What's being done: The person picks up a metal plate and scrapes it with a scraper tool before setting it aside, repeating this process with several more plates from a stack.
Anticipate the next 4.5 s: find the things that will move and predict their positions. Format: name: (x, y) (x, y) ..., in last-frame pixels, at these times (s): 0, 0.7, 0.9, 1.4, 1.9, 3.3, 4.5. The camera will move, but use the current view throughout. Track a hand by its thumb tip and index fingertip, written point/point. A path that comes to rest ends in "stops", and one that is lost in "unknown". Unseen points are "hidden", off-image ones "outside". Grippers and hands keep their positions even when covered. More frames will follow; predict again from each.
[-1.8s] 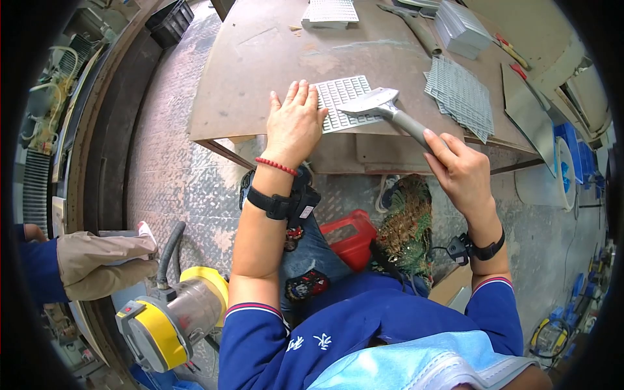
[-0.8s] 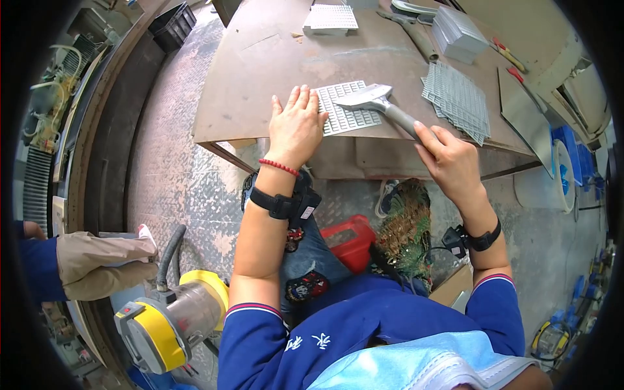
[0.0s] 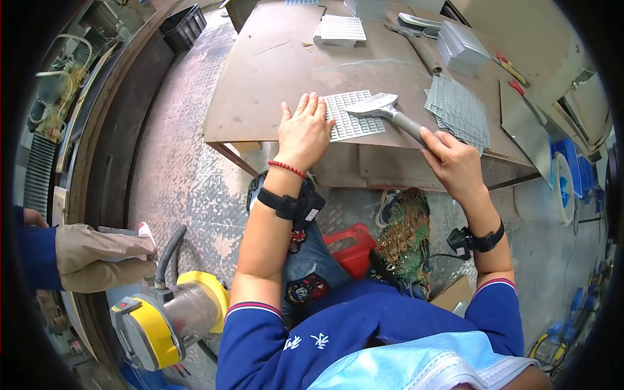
gray-handled metal scraper: (397, 117) (412, 128) (404, 152) (393, 141) (388, 136) (370, 100) (383, 136)
right hand: (425, 147)/(421, 128) (442, 161)/(443, 139) (437, 184)/(435, 163) (423, 173)/(420, 154) (416, 170)/(415, 150) (398, 128)/(395, 108) (418, 163)/(412, 144)

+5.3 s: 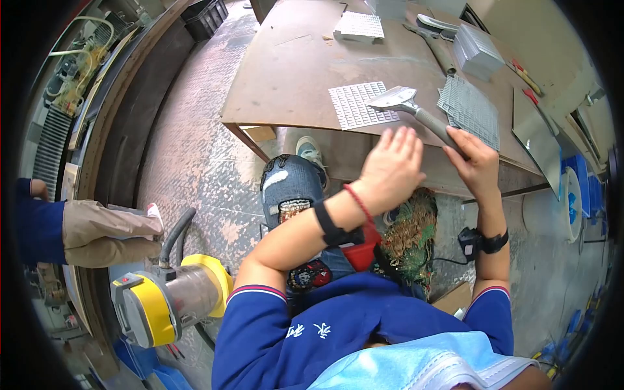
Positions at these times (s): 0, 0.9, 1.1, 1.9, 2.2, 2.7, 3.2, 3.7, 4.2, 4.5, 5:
gray-handled metal scraper: (420, 114) (374, 96) (371, 94) (405, 92) (420, 115) (407, 88) (387, 88) (475, 130) (499, 165) (512, 185) (515, 200)
perforated metal plate: (364, 105) (361, 104) (360, 105) (363, 104) (365, 105) (365, 106) (367, 106) (368, 106) (366, 108) (364, 108) (378, 114)
left hand: (417, 172)/(413, 137) (413, 167)/(408, 121) (414, 167)/(407, 122) (411, 162)/(404, 123) stops
right hand: (447, 147)/(450, 126) (416, 112)/(406, 95) (412, 109)/(401, 92) (436, 120)/(436, 98) (445, 146)/(446, 126) (431, 115)/(430, 97) (412, 116)/(413, 97) (480, 168)/(492, 154) (493, 195)/(505, 186) (503, 211)/(513, 204) (505, 224)/(513, 219)

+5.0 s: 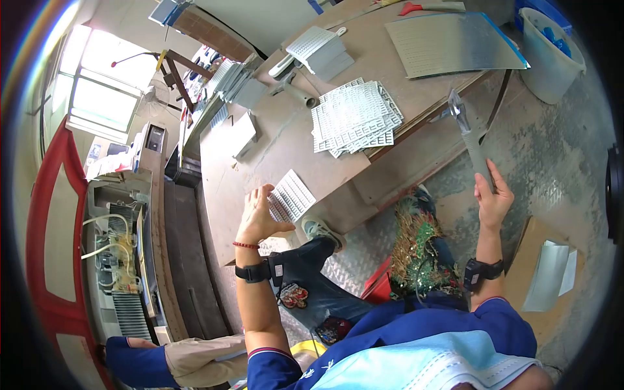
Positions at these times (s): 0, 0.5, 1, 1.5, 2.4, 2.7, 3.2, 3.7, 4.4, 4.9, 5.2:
gray-handled metal scraper: (470, 139) (470, 139) (462, 135) (456, 140) (447, 140) (449, 144) (435, 160) (403, 159) (326, 200) (328, 191) (334, 187)
perforated metal plate: (290, 197) (348, 111) (358, 111) stops
perforated metal plate: hidden hidden hidden hidden (215, 199) (220, 193) (232, 206) (222, 213) (287, 200) (282, 195) (281, 196)
perforated metal plate: hidden hidden hidden hidden (217, 195) (222, 189) (234, 203) (229, 207) (229, 213) stops
left hand: (288, 226)/(272, 188) (331, 144)/(305, 93) (248, 163)/(233, 142) (238, 155)/(240, 151) (222, 218)/(223, 222) (236, 213)/(234, 215) (232, 227)/(223, 194) (224, 232)/(207, 203) (291, 220)/(278, 194) (290, 212)/(275, 192) (288, 210)/(270, 190)
right hand: (477, 176)/(485, 159) (477, 176)/(486, 157) (472, 172)/(478, 154) (466, 177)/(474, 158) (459, 182)/(467, 161) (461, 186)/(469, 165) (448, 192)/(455, 172) (428, 202)/(435, 178) (362, 230)/(363, 205) (359, 214)/(349, 196) (365, 211)/(354, 192)

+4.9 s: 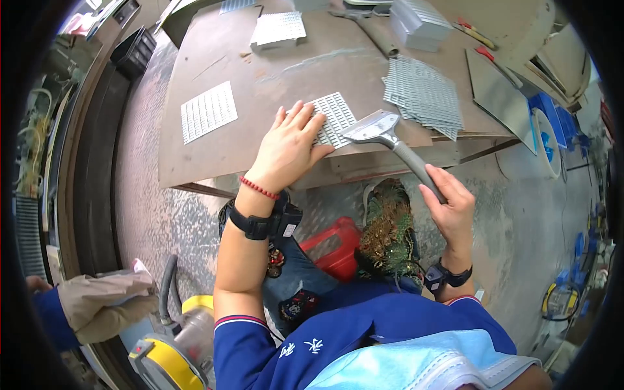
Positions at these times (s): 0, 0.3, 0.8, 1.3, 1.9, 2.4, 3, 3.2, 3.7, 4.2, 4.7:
gray-handled metal scraper: (400, 148) (410, 149) (402, 155) (399, 156) (396, 154) (393, 153) (393, 161) (394, 158) (395, 146) (392, 141) (374, 121)
left hand: (327, 147)/(320, 112) (323, 143)/(312, 107) (320, 141)/(299, 105) stops
right hand: (423, 187)/(430, 166) (435, 187)/(441, 167) (433, 192)/(435, 171) (426, 196)/(430, 174) (423, 196)/(426, 172) (420, 195)/(423, 172) (415, 203)/(418, 181) (417, 200)/(421, 178) (424, 182)/(424, 161) (424, 173)/(422, 153) (410, 153)/(405, 132)

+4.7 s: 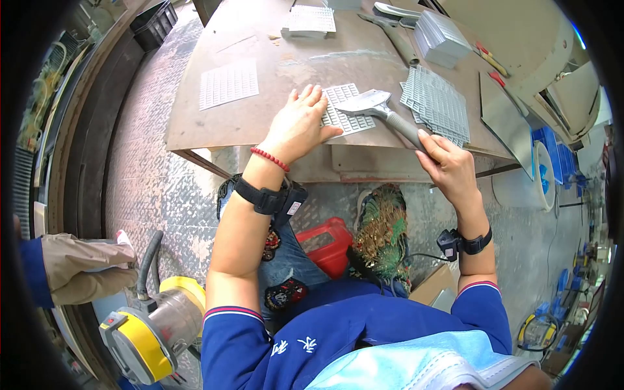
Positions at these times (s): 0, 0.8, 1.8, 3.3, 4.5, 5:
gray-handled metal scraper: (392, 118) (382, 102) (404, 145) (394, 125) (365, 79) (410, 93)
right hand: (421, 153)/(420, 132) (408, 133)/(407, 113) (436, 177)/(434, 157) (429, 155)/(426, 134) (405, 78)/(381, 61) (446, 112)/(435, 88)

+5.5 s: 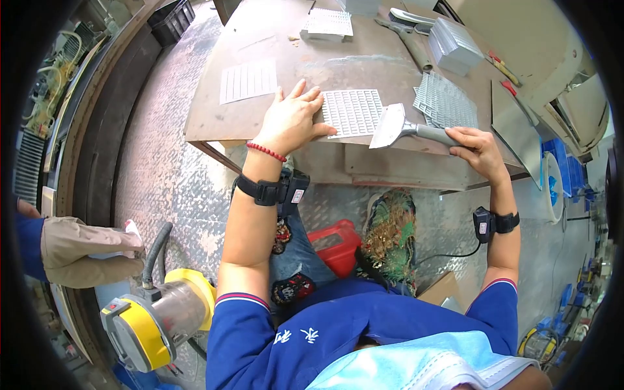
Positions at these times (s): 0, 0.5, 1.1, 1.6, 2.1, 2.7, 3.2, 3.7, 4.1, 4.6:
gray-handled metal scraper: (421, 131) (397, 111) (415, 133) (407, 133) (398, 113) (386, 94) (407, 129) (399, 134) (394, 118) (390, 105)
left hand: (334, 133)/(318, 95) (334, 133)/(319, 95) (334, 132)/(319, 95) (334, 133)/(320, 95) (335, 132)/(320, 96) (336, 134)/(321, 96) (329, 118)/(321, 97) stops
right hand: (453, 152)/(447, 129) (435, 126)/(423, 105) (448, 159)/(445, 137) (437, 163)/(435, 144) (428, 139)/(425, 121) (415, 117)/(413, 100) (438, 156)/(439, 136) (433, 162)/(431, 142) (428, 144)/(425, 124) (424, 126)/(420, 109)

